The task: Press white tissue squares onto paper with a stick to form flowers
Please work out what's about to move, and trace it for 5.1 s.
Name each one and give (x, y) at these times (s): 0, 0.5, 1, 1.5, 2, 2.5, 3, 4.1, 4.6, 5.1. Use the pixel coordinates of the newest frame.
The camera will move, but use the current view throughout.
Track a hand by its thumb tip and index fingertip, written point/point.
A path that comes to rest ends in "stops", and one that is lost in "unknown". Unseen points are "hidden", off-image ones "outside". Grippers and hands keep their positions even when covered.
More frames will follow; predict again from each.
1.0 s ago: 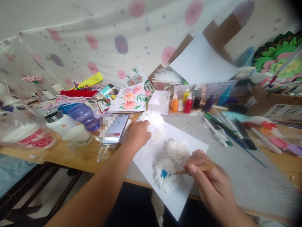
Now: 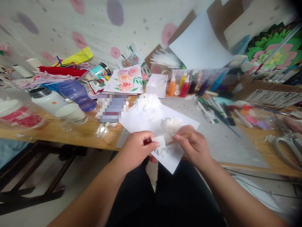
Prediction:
white tissue square: (159, 142) (165, 145) (166, 138) (166, 140) (161, 150) hidden hidden hidden hidden hidden
white tissue square: hidden hidden hidden hidden hidden hidden (145, 107) (164, 141) (162, 141) (161, 153)
left hand: (159, 143)/(155, 148) (164, 146)/(165, 143) (163, 142)/(162, 146) (164, 140)/(162, 146) (161, 151)/(166, 147) (141, 128)/(144, 126) (145, 109)/(147, 106) (162, 144)/(161, 144) (158, 144)/(161, 142) (160, 156)/(166, 151)
right hand: (176, 135)/(176, 144) (179, 131)/(177, 141) (183, 131)/(181, 140) (174, 137)/(174, 145) (177, 134)/(177, 142) (179, 133)/(178, 141) (179, 133)/(178, 140) (181, 139)/(177, 145) (171, 139)/(171, 146) (173, 136)/(170, 142)

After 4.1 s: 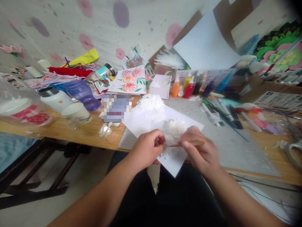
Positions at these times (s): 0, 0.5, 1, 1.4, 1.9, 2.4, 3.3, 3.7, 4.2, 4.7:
wooden stick: (186, 144) (178, 144) (177, 139) (181, 143) (182, 141) (186, 139) (187, 139) (187, 139) (189, 138) (188, 133)
white tissue square: (167, 143) (165, 143) (163, 154) hidden hidden hidden hidden hidden hidden hidden
left hand: (164, 146)/(164, 145) (161, 145)/(164, 144) (162, 157)/(169, 153) (143, 130)/(146, 127) (144, 127)/(144, 128) (146, 118)/(148, 114) (149, 117)/(146, 115) (148, 116)/(146, 113) (150, 114)/(148, 116) (154, 121)/(154, 115)
right hand: (184, 141)/(180, 147) (174, 140)/(174, 148) (176, 138)/(173, 144) (178, 138)/(177, 149) (179, 139)/(177, 148) (185, 137)/(183, 144) (184, 136)/(183, 144) (185, 136)/(183, 144) (187, 136)/(184, 143) (185, 132)/(180, 132)

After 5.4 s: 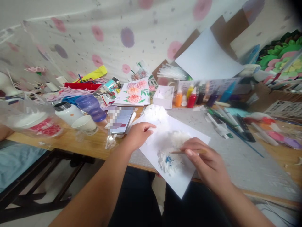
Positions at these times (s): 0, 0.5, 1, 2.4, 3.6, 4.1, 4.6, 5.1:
wooden stick: (189, 152) (187, 152) (187, 153) (187, 158) (185, 158) (186, 157) stops
white tissue square: (153, 130) (151, 129) (149, 131) (172, 155) (168, 165) hidden hidden hidden
left hand: (152, 130)/(154, 128) (151, 128)/(153, 130) (147, 130)/(148, 130) (172, 157)/(168, 161) (165, 164)/(170, 162) (148, 146)/(152, 145) (148, 139)/(147, 142) (143, 137)/(145, 136)
right hand: (186, 150)/(182, 154) (185, 150)/(181, 156) (184, 151)/(181, 156) (182, 155)/(184, 166) (181, 154)/(179, 162) (181, 153)/(181, 163) (182, 154)/(180, 162) (184, 153)/(183, 164)

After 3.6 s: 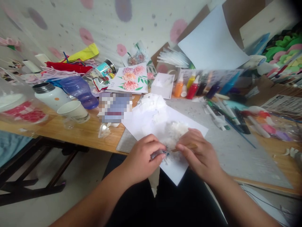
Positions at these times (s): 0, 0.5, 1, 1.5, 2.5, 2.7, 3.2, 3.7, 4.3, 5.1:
wooden stick: (184, 148) (185, 147) (185, 147) (187, 147) (185, 148) (186, 150) (187, 145) (192, 145) (182, 153) (186, 148)
white tissue square: hidden hidden hidden (140, 125) (155, 128) (159, 143) (165, 150) (167, 145) (168, 148) (166, 161)
left hand: (162, 154)/(167, 152) (145, 136)/(149, 135) (145, 129)/(144, 131) (139, 127)/(142, 126) (154, 128)/(154, 123) (157, 141)/(155, 143) (164, 153)/(166, 149) (163, 148)/(163, 146) (164, 146)/(164, 147) (159, 162)/(165, 160)
right hand: (180, 144)/(177, 152) (180, 143)/(179, 153) (182, 144)/(178, 152) (183, 143)/(182, 154) (181, 146)/(178, 153) (181, 148)/(180, 156) (183, 142)/(182, 152) (188, 142)/(185, 150) (178, 149)/(175, 155) (181, 144)/(180, 155)

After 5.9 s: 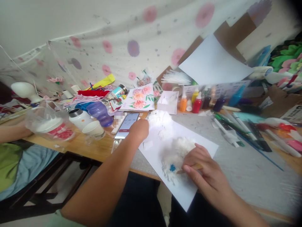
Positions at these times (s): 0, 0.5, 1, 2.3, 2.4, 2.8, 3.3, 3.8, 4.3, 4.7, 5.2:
white tissue square: hidden (154, 129) (162, 143) (173, 164) (173, 164) (171, 173) hidden hidden hidden hidden hidden
white tissue square: hidden hidden hidden hidden hidden hidden hidden hidden hidden (161, 115) (164, 124)
left hand: (150, 129)/(148, 125) (155, 129)/(153, 131) (162, 146)/(162, 140) (172, 166)/(170, 165) (171, 167)/(169, 166) (166, 173)/(170, 173) (159, 137)/(159, 132) (171, 130)/(167, 126) (162, 119)/(160, 116) (161, 117)/(159, 114) (163, 124)/(162, 122)
right hand: (186, 166)/(187, 176) (186, 167)/(186, 176) (186, 166)/(187, 177) (181, 168)/(179, 172) (180, 167)/(179, 173) (187, 162)/(183, 167) (183, 168)/(179, 173) (184, 170)/(180, 175) stops

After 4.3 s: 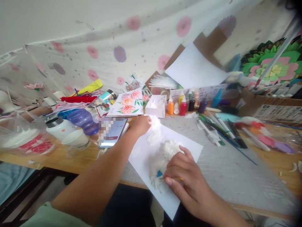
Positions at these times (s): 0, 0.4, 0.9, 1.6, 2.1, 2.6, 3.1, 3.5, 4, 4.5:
wooden stick: (172, 178) (171, 178) (172, 180) (182, 174) (172, 176) (175, 168) (176, 171) stops
white tissue square: hidden (150, 120) (151, 129) (164, 169) (163, 171) (157, 180) hidden hidden hidden hidden
left hand: (151, 123)/(150, 120) (150, 122)/(148, 119) (150, 129)/(149, 128) (161, 174)/(159, 176) (160, 175)/(159, 177) (149, 178)/(155, 181) (151, 134)/(151, 129) (146, 128)/(149, 127) (143, 132)/(143, 135) (154, 127)/(152, 124)
right hand: (168, 177)/(165, 182) (168, 176)/(165, 183) (169, 177)/(165, 183) (180, 172)/(175, 177) (167, 173)/(165, 179) (173, 167)/(169, 173) (173, 168)/(170, 176) (175, 171)/(171, 179) (176, 168)/(171, 176) (175, 168)/(172, 177)

